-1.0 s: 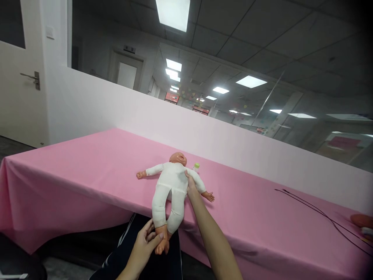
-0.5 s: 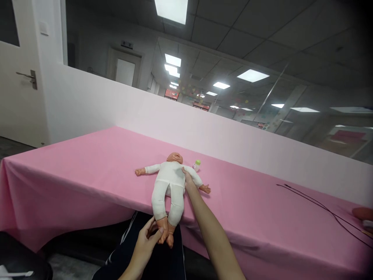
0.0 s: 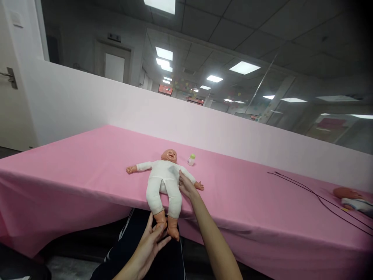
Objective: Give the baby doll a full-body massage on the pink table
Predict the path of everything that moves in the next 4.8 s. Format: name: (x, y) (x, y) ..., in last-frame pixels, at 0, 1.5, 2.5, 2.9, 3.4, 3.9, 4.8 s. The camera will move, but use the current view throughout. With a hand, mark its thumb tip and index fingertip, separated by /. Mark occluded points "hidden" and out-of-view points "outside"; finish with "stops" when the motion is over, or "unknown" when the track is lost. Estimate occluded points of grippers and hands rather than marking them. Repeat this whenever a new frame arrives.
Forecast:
left hand: (163, 220)/(153, 209) (149, 208)/(146, 210) unknown
right hand: (179, 170)/(177, 171) (171, 225)/(170, 213) (200, 163)/(198, 164) (193, 159)/(191, 157) (188, 158)/(191, 147) unknown

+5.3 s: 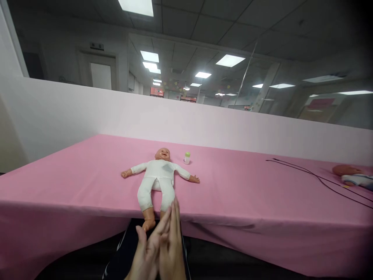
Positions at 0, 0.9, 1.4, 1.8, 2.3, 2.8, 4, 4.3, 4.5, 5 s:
left hand: (142, 221)/(173, 211) (156, 175)/(167, 169) (157, 145)/(156, 145) (159, 146)/(162, 151) (158, 149)/(159, 152) stops
right hand: (160, 235)/(173, 204) (175, 187)/(177, 173) (173, 154)/(172, 154) unknown

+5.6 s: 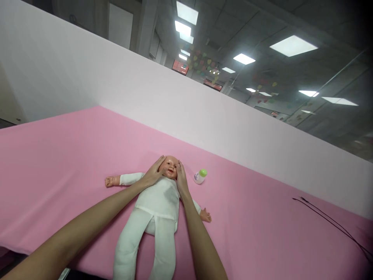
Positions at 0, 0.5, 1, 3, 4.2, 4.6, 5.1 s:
left hand: (167, 165)/(166, 156) (168, 175)/(164, 156) (166, 170)/(165, 157) (116, 186)/(116, 185) (155, 189)/(158, 187) (152, 179)/(152, 178) (146, 169)/(143, 169)
right hand: (177, 165)/(178, 160) (170, 174)/(179, 160) (169, 177)/(179, 161) (202, 211)/(207, 222) (179, 205)/(177, 199) (187, 193)/(189, 190) (192, 195)/(193, 190)

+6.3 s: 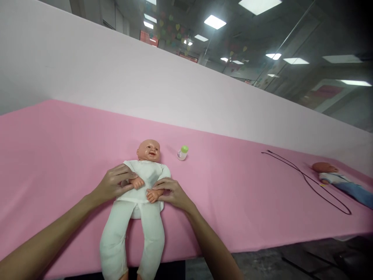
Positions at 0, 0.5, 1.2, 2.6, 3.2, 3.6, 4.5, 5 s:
left hand: (136, 182)/(137, 179) (101, 150)/(100, 155) (126, 166)/(121, 166) (86, 149)/(91, 155) (110, 159)/(105, 159) (106, 156)/(102, 158) (113, 161)/(109, 161) (102, 155)/(102, 157)
right hand: (154, 199)/(152, 190) (187, 163)/(185, 162) (160, 185)/(160, 176) (190, 164)/(186, 162) (175, 172)/(173, 167) (183, 169)/(182, 165) (175, 173)/(175, 168) (182, 167)/(180, 165)

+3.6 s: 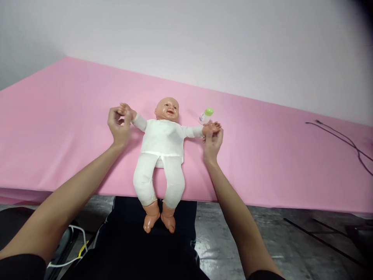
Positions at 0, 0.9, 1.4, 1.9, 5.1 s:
left hand: (130, 113)/(126, 115) (137, 117)/(133, 119) (126, 112)/(126, 115) (157, 139)/(154, 137) (144, 242)/(143, 240)
right hand: (208, 130)/(207, 126) (200, 134)/(200, 129) (208, 129)/(205, 128) (177, 148)/(174, 143) unknown

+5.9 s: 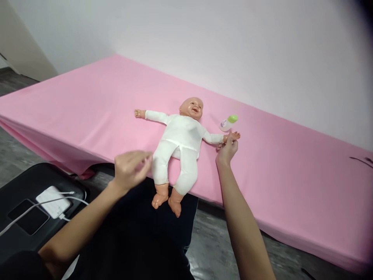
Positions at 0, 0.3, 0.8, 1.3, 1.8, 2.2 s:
left hand: (150, 159)/(154, 158) (145, 117)/(140, 116) (153, 104)/(147, 101) (178, 123)/(177, 120) (172, 116)/(168, 113) (170, 117)/(168, 115)
right hand: (233, 133)/(228, 137) (234, 133)/(229, 137) (231, 132)/(228, 134) (204, 140)/(202, 136) (217, 135)/(218, 131) (210, 136)/(211, 132)

